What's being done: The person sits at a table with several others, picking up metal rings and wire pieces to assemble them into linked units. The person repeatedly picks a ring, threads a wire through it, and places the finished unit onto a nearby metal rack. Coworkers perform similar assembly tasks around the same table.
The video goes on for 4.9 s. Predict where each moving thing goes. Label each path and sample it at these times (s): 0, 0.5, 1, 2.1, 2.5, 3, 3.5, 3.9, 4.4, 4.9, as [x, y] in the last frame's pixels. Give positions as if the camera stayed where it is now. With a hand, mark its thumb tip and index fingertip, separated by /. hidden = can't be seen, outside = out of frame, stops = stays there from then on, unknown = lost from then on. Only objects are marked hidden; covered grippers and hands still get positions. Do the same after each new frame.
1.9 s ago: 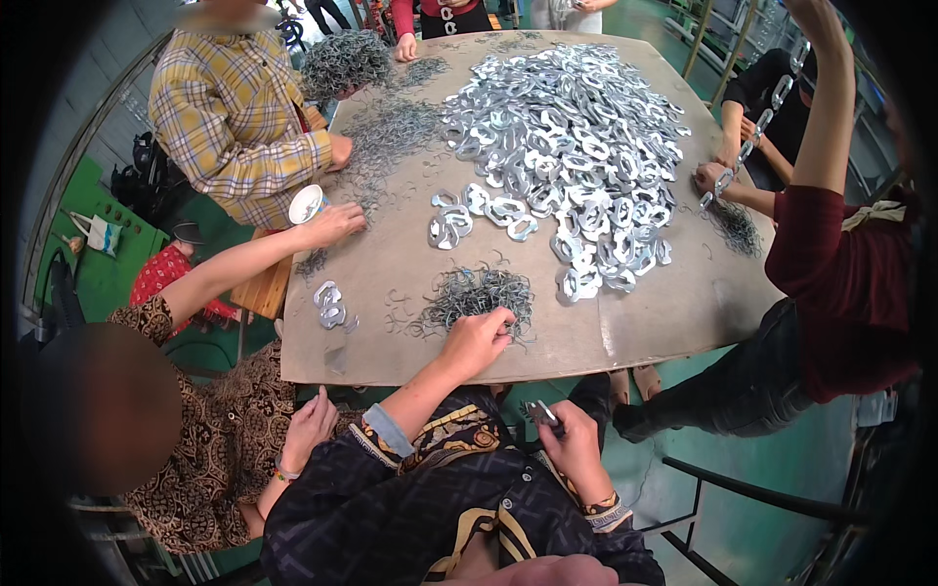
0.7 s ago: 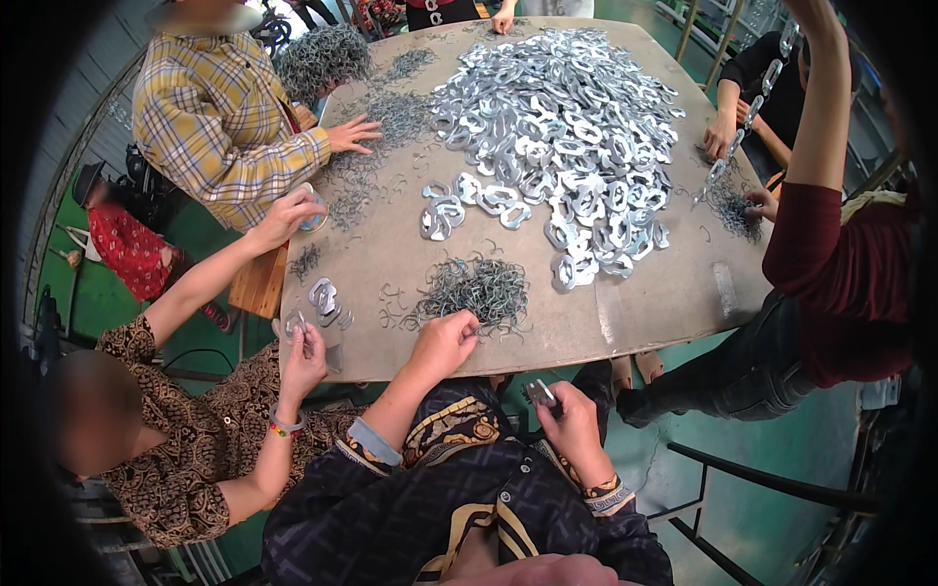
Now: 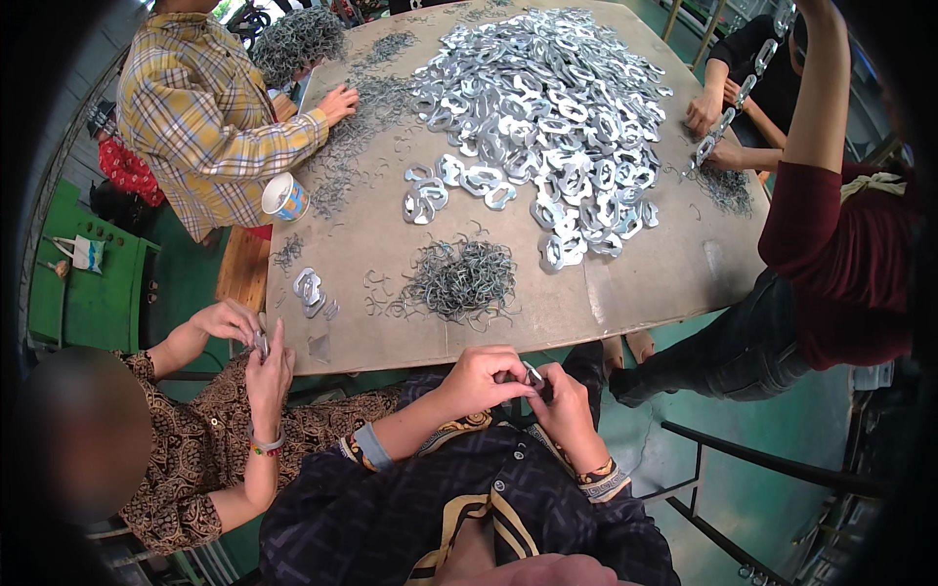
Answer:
long chain of linked metal rings: [531, 377] [535, 378] [538, 398] [561, 369] [564, 376] [565, 377] [550, 383] [526, 393] [539, 381] [536, 382]
flat silver metal ring: [551, 255] [551, 255] [552, 252] [565, 362] [563, 374] [569, 375] [559, 384] hidden hidden hidden
left hand: [527, 392]/[520, 382] [532, 386]/[529, 377] [538, 406]/[530, 399] [550, 392]/[533, 392] [551, 391]/[537, 390] [556, 396]/[542, 393] [543, 403]/[534, 393] [425, 335]/[425, 327] [379, 309]/[377, 308] [381, 308]/[381, 308]
right hand: [526, 389]/[537, 377] [525, 388]/[540, 359] [552, 269]/[569, 243] [562, 374]/[565, 359] [560, 380]/[561, 368] [569, 384]/[570, 368] [561, 392]/[562, 381] [569, 400]/[575, 394] [568, 390]/[571, 385] [561, 385]/[565, 380]

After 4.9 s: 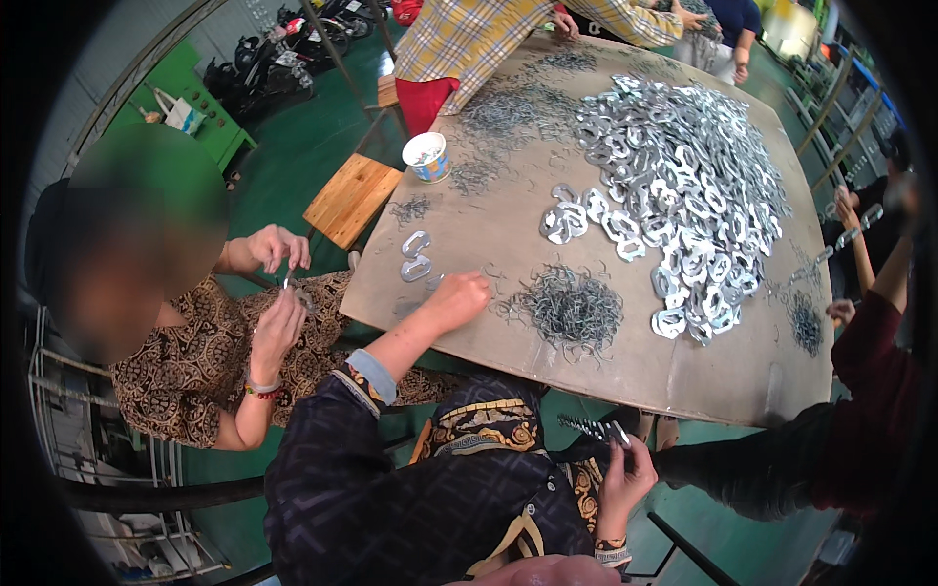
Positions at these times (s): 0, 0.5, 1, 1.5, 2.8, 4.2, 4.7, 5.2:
flat silver metal ring: [667, 324] [667, 324] [667, 324] [662, 320] [622, 413] [605, 418] hidden hidden
left hand: [479, 301]/[478, 301] [569, 410]/[571, 404] [590, 424]/[594, 418] [590, 434]/[596, 431] [595, 428]/[593, 420] [580, 421]/[581, 415] [592, 426]/[596, 420] [597, 443]/[601, 439]
right hand: [617, 441]/[622, 438] [598, 431]/[605, 425] [593, 432]/[603, 422] [672, 331]/[670, 301] [618, 420]/[626, 419] [601, 427]/[609, 424] [591, 433]/[603, 424] [657, 327]/[681, 329]

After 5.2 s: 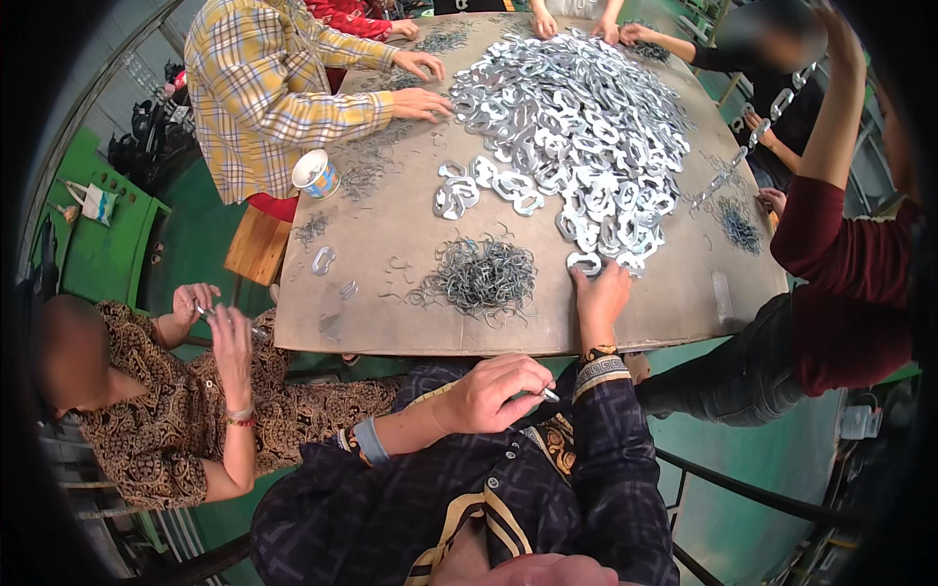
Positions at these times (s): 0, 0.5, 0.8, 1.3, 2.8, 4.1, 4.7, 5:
long chain of linked metal rings: [548, 394] [549, 380] [556, 380] [563, 371] [585, 358] [747, 448] outside hidden
flat silver metal ring: [583, 264] [566, 326] [561, 354] [580, 368] [603, 355] hidden hidden hidden
left hand: [539, 397]/[538, 391] [540, 385]/[538, 378] [541, 390]/[539, 380] [499, 306]/[497, 297] [586, 356]/[585, 345] [698, 427]/[734, 391] [650, 435]/[663, 423] [654, 447]/[667, 436]
right hand: [579, 270]/[604, 265] [569, 331]/[576, 316] [568, 365]/[574, 348] [588, 377]/[593, 366] [588, 365]/[601, 359] [864, 484]/[872, 477] unknown

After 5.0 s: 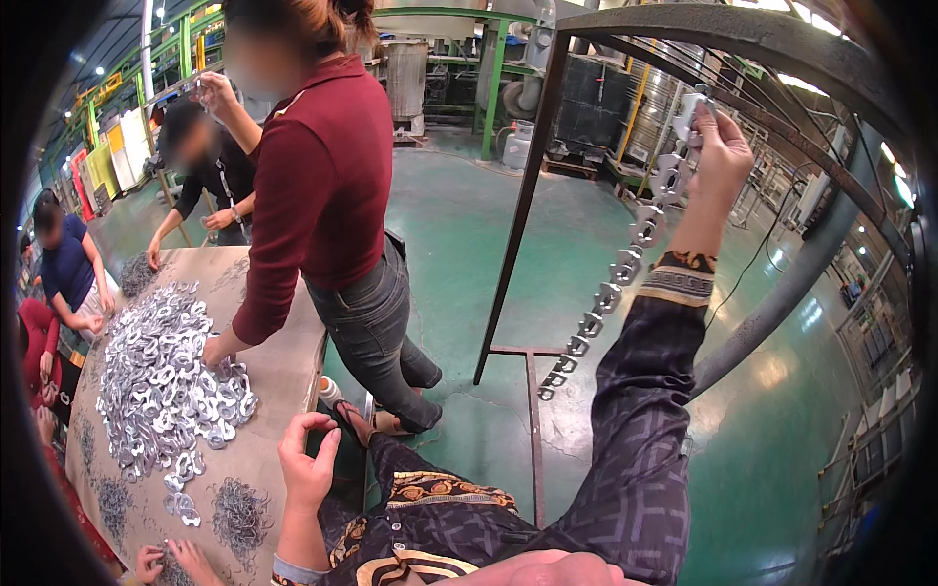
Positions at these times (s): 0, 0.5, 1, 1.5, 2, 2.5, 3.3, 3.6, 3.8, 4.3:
long chain of linked metal rings: [633, 249] [712, 266] [716, 263] [708, 260] [711, 280] stops
left hand: [335, 432]/[326, 422] [373, 418]/[366, 407] [368, 422]/[361, 411] [365, 426]/[359, 417] [373, 434]/[366, 424] [367, 452]/[360, 442] [372, 464]/[366, 457] stops
right hand: [699, 101]/[702, 105] [778, 116]/[779, 123] [782, 122]/[783, 130] [779, 119]/[781, 127] [783, 131]/[782, 136] [753, 294]/[749, 293] [618, 369]/[628, 361] [622, 377]/[628, 371] [622, 377]/[628, 372] [624, 383]/[639, 379]

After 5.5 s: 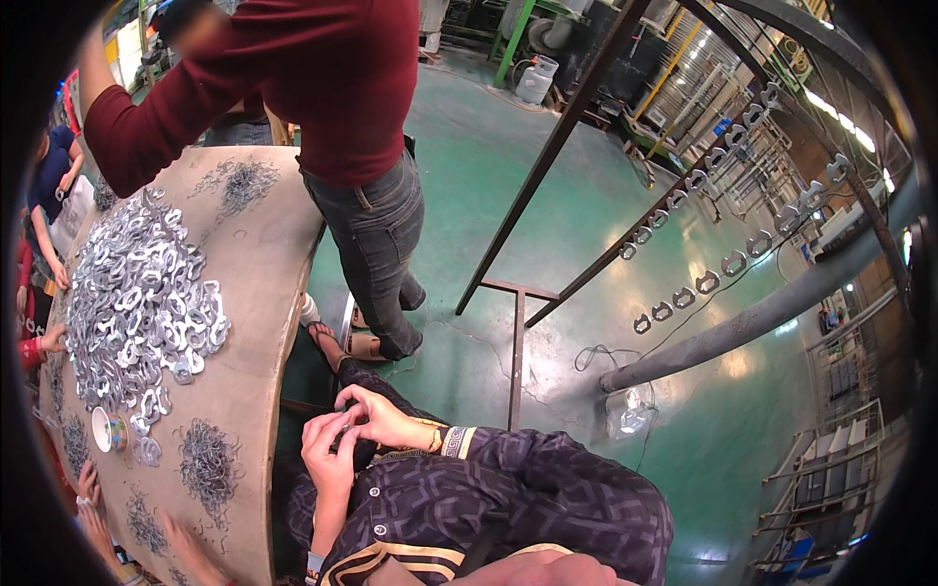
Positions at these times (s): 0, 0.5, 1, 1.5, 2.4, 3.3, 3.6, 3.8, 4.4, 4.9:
flat silver metal ring with wire hook: [349, 422] [320, 439] [331, 430] [340, 423] hidden [312, 443] hidden hidden hidden hidden
short chain of metal rings: [642, 324] [642, 324] [642, 324] [639, 321] [461, 338] [253, 451] [245, 457] [249, 452] [238, 451] [250, 443]
left hand: [352, 433]/[344, 416] [319, 448]/[314, 444] [324, 436]/[321, 432] [333, 429]/[330, 425] [378, 425]/[374, 421] [325, 452]/[305, 442] [306, 442]/[289, 432] [305, 437]/[296, 432] [302, 440]/[295, 436] [310, 442]/[303, 435]
right hand: [349, 434]/[337, 407] [328, 447]/[313, 422] [626, 333]/[643, 343] [638, 324]/[643, 328] [487, 337]/[486, 337] [314, 427]/[311, 421] [314, 431]/[306, 423] [316, 433]/[308, 424] [253, 357]/[242, 337] [243, 332]/[227, 324]

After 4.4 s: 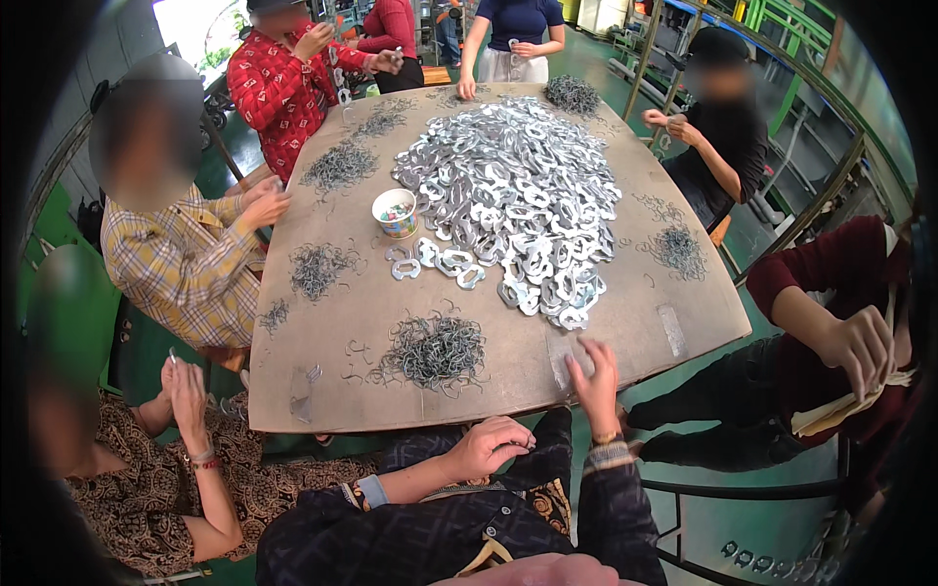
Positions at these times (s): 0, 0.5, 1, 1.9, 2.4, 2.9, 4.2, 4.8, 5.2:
short chain of metal rings: [528, 447] [534, 449] [545, 448] [531, 447] [526, 428] [512, 435] [494, 436] [486, 432] [499, 435]
flat silver metal ring: [573, 318] [563, 316] [569, 318] [589, 368] [540, 416] [535, 429] [522, 441] stops
left hand: [523, 452]/[525, 445] [521, 456]/[527, 450] [527, 458]/[529, 452] [526, 458]/[529, 451] [523, 447]/[521, 439] [520, 450]/[516, 443] [429, 355]/[433, 340] [445, 365]/[445, 356] [446, 373]/[445, 370]
right hand: [568, 363]/[579, 343] [574, 331]/[573, 311] [575, 340]/[571, 325] [588, 377]/[597, 372] [537, 427]/[543, 421] [534, 438]/[540, 435] [527, 447]/[528, 440] stops

